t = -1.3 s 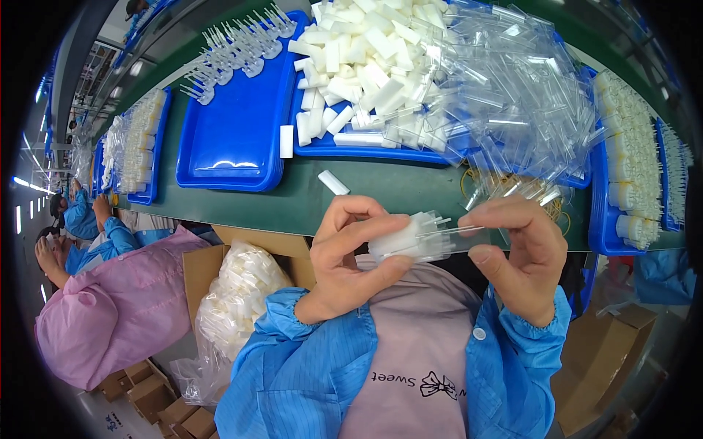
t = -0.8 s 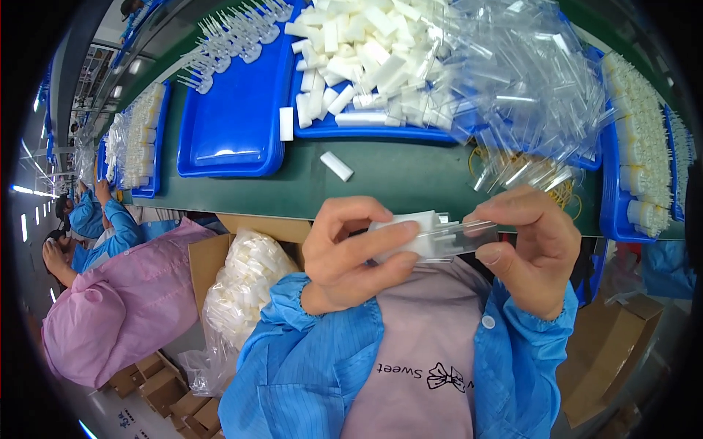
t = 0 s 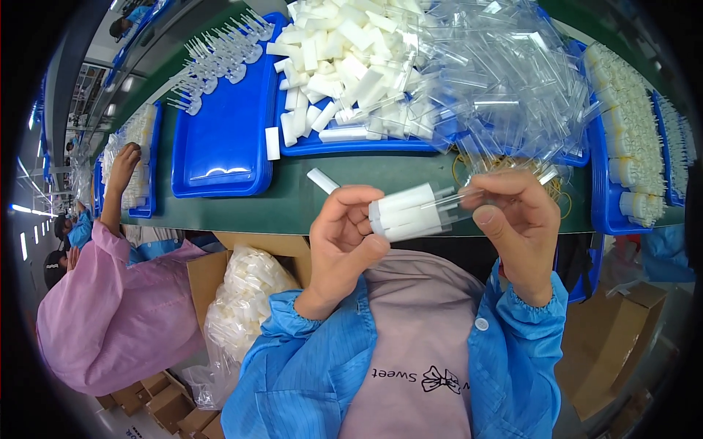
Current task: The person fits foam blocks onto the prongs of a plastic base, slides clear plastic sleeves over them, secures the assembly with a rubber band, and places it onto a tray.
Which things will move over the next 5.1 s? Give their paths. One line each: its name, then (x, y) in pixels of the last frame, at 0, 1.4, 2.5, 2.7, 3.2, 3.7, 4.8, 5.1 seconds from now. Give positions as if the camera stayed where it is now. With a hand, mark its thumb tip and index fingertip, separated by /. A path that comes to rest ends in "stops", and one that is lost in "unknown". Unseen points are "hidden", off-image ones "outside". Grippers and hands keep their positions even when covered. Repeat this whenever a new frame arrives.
pronged base filled with foam blocks: (406, 213) (443, 252) (391, 196) (393, 197) (443, 234) (436, 241) stops
clear plastic sleeve: (448, 204) (452, 265) hidden hidden hidden hidden hidden hidden
clear plastic sleeve: hidden hidden (568, 188) (577, 198) (534, 253) (490, 247) (480, 239) (474, 241)
left hand: (386, 243)/(372, 190) (416, 287)/(411, 230) (348, 201)/(380, 166) (353, 202)/(380, 167) (433, 262)/(430, 213) (436, 272)/(426, 227) (431, 261)/(440, 233) (427, 258)/(437, 233)
right hand: (477, 215)/(477, 182) (464, 287)/(478, 273) (567, 208)/(575, 193) (585, 207)/(583, 194) (551, 265)/(553, 237) (506, 242)/(514, 228) (490, 231)/(494, 223) (488, 230)/(489, 228)

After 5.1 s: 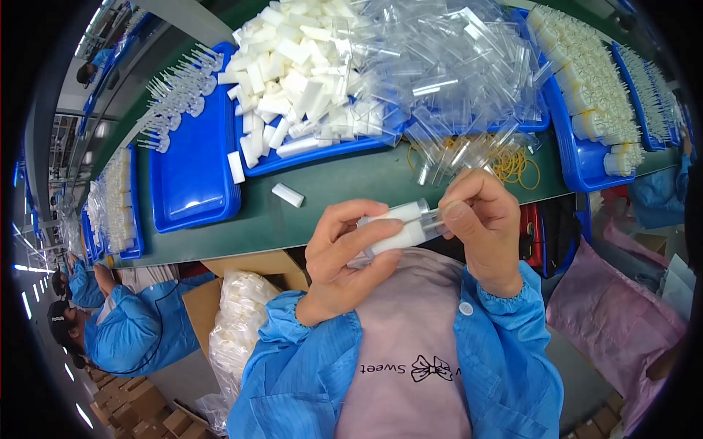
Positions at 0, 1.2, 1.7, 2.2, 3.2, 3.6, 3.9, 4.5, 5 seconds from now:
pronged base filled with foam blocks: (395, 229) (397, 234) (358, 229) (339, 213) (376, 216) (346, 229) (365, 239) (393, 256) (391, 249)
yellow rubber band: hidden hidden hidden (529, 175) (428, 216) (398, 261) (383, 253) (406, 256) (406, 247)
left hand: (394, 250)/(394, 223) (365, 216)/(419, 204) (348, 237)/(377, 216) (325, 213)/(369, 166) (416, 248)/(401, 215) (305, 225)/(369, 213) (299, 199)/(402, 185) (324, 181)/(399, 156) (316, 191)/(366, 135)
right hand: (443, 210)/(445, 208) (400, 260)/(381, 185) (431, 253)/(431, 188) (527, 189)/(530, 186) (438, 273)/(432, 257) (486, 332)/(471, 330) (452, 260)/(429, 187) (407, 277)/(404, 244) (411, 275)/(409, 219)

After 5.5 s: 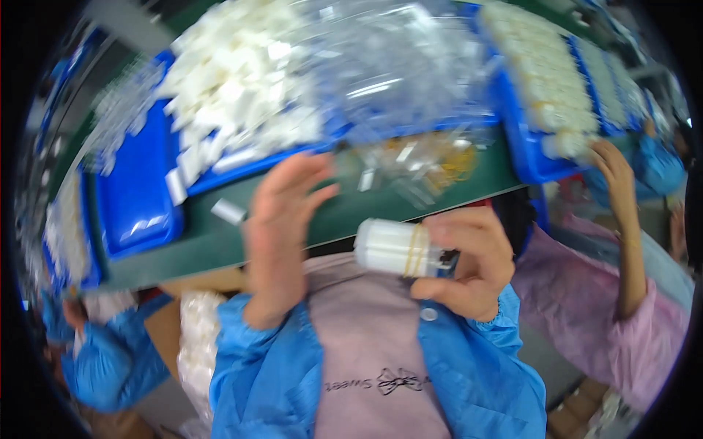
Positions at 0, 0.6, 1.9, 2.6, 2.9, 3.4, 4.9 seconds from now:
pronged base filled with foam blocks: (398, 248) (571, 147) hidden hidden hidden hidden hidden
pronged plastic base: hidden hidden (122, 136) (115, 125) (115, 187) (116, 205) (298, 299)
white foam block: (176, 187) (176, 187) (176, 187) (176, 187) (176, 192) (207, 232) (413, 192)
left hand: (237, 222)/(296, 152) (107, 234)/(145, 177) (143, 136)/(136, 140) (118, 134)/(112, 130) (105, 199)/(106, 179) (113, 221)/(109, 198) (288, 320)/(284, 313)
right hand: (415, 284)/(442, 229) (558, 150)/(574, 135) (389, 345)/(367, 353) (237, 146)/(221, 144) (192, 160)/(176, 171) (193, 178)/(187, 182) (421, 193)/(405, 149)

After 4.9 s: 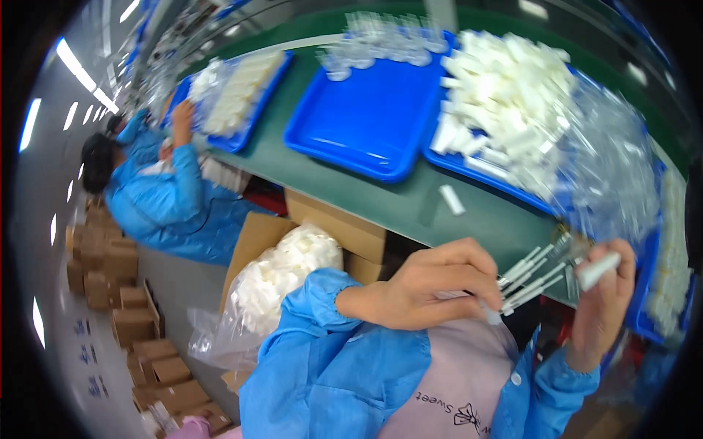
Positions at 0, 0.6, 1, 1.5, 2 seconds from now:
pronged plastic base: (507, 296) (509, 283) (501, 288) (470, 262) (380, 197)
white foam block: (598, 270) (569, 247) (547, 276) (480, 253) (380, 182)
left hand: (478, 309)/(491, 301) (493, 292)/(500, 282) (485, 304)/(498, 286) (454, 274)/(456, 252) (364, 209)/(358, 180)
right hand: (607, 271)/(605, 241) (590, 244)/(583, 224) (562, 270)/(561, 260) (519, 257)/(522, 237) (451, 215)/(455, 204)

